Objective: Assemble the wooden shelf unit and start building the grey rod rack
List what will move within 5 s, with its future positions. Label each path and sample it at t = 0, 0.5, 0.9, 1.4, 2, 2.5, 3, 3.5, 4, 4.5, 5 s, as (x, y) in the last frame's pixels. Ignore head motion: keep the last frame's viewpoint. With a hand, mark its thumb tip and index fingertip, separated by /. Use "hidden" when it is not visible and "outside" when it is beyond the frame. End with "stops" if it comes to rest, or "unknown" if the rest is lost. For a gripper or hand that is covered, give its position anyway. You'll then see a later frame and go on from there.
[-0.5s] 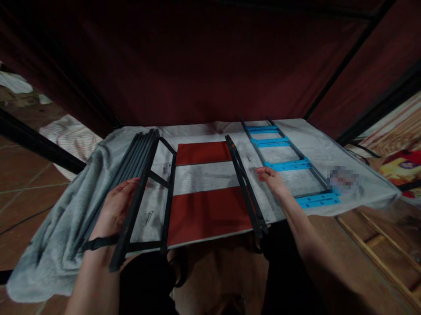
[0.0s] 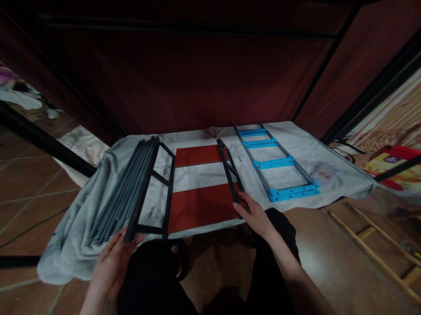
black metal side frame: (230, 171) (242, 171) (241, 173) (241, 169) (243, 169) (245, 168) (245, 167) (241, 169) (239, 169) (239, 171) (239, 173)
wide red-brown wooden shelf board: (203, 206) (203, 206) (203, 206) (209, 205) (207, 204) (206, 209) (207, 207) (204, 212) stops
left hand: (133, 233)/(131, 229) (153, 236)/(157, 230) (155, 241)/(157, 244) (204, 193)/(205, 187) (209, 190)/(207, 186) (212, 203)/(211, 200) (211, 202)/(211, 198) (232, 205)/(239, 183) (244, 202)/(262, 190) stops
right hand: (236, 202)/(233, 196) (259, 193)/(258, 195) (255, 194)/(255, 194) (256, 193)/(251, 198) (258, 192)/(251, 196) (262, 191)/(254, 197) (261, 191)/(253, 192) (258, 202)/(249, 197) (256, 210)/(253, 207) (256, 211)/(250, 208) (252, 208)/(253, 217)

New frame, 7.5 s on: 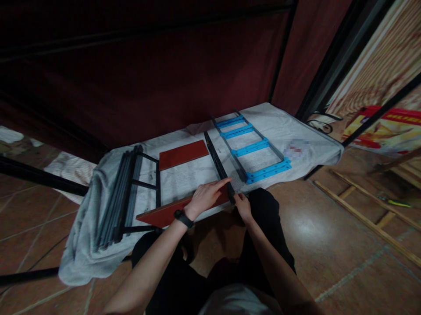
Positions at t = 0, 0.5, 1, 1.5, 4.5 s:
right hand: (234, 194)/(233, 200) (235, 195)/(234, 200) (235, 194)/(233, 197) (232, 193)/(234, 201) (161, 187)/(159, 192)

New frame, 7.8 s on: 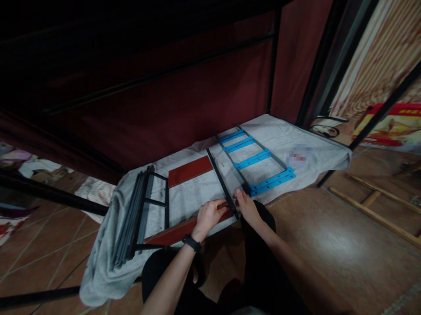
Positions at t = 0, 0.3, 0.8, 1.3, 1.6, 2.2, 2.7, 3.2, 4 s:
right hand: (236, 191)/(233, 202) (232, 196)/(234, 206) (232, 196)/(234, 206) (232, 196)/(236, 206) (232, 196)/(233, 203) (233, 195)/(236, 207) (233, 196)/(236, 205) (233, 196)/(234, 203) (242, 198)/(239, 205)

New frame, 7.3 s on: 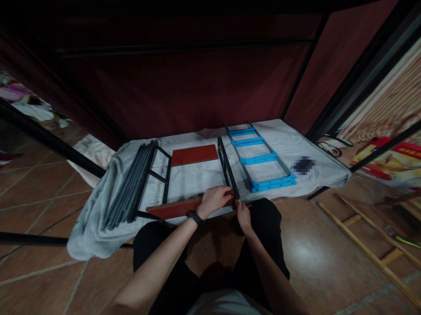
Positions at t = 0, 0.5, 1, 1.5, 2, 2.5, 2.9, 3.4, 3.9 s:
black metal side frame: (154, 179) (154, 179) (154, 179) (154, 179) (152, 184) (157, 185) stops
wide red-brown wooden shelf board: (189, 207) (189, 207) (189, 206) (194, 210) (186, 213) (191, 211) (187, 212) (182, 214) (180, 214)
left hand: (230, 195)/(232, 193) (230, 195)/(232, 193) (230, 196)/(232, 195) (204, 214)/(209, 208) (141, 221)/(137, 209) (152, 217)/(151, 207) (151, 221)/(149, 207) (143, 215)/(148, 208) (157, 208)/(160, 206)
right hand: (238, 201)/(234, 207) (238, 201)/(234, 206) (237, 201)/(234, 207) (250, 194)/(250, 193) (177, 206)/(174, 202) (167, 211)/(164, 209) (161, 214)/(151, 206) (157, 214)/(145, 211) (158, 214)/(146, 210)

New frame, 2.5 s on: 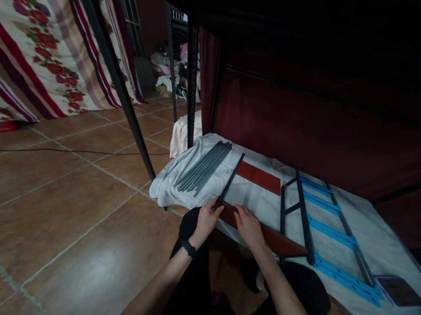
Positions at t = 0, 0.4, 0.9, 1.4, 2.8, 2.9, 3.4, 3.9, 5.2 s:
left hand: (222, 207)/(222, 197) (220, 210)/(221, 197) (206, 197)/(211, 193) (215, 198)/(218, 199) (221, 198)/(221, 197) (220, 198)/(220, 196) (219, 199)/(223, 198) (223, 198)/(225, 201) (224, 194)/(219, 199)
right hand: (237, 213)/(232, 208) (232, 211)/(226, 197) (227, 208)/(218, 198) (227, 208)/(219, 197) (228, 206)/(224, 203) stops

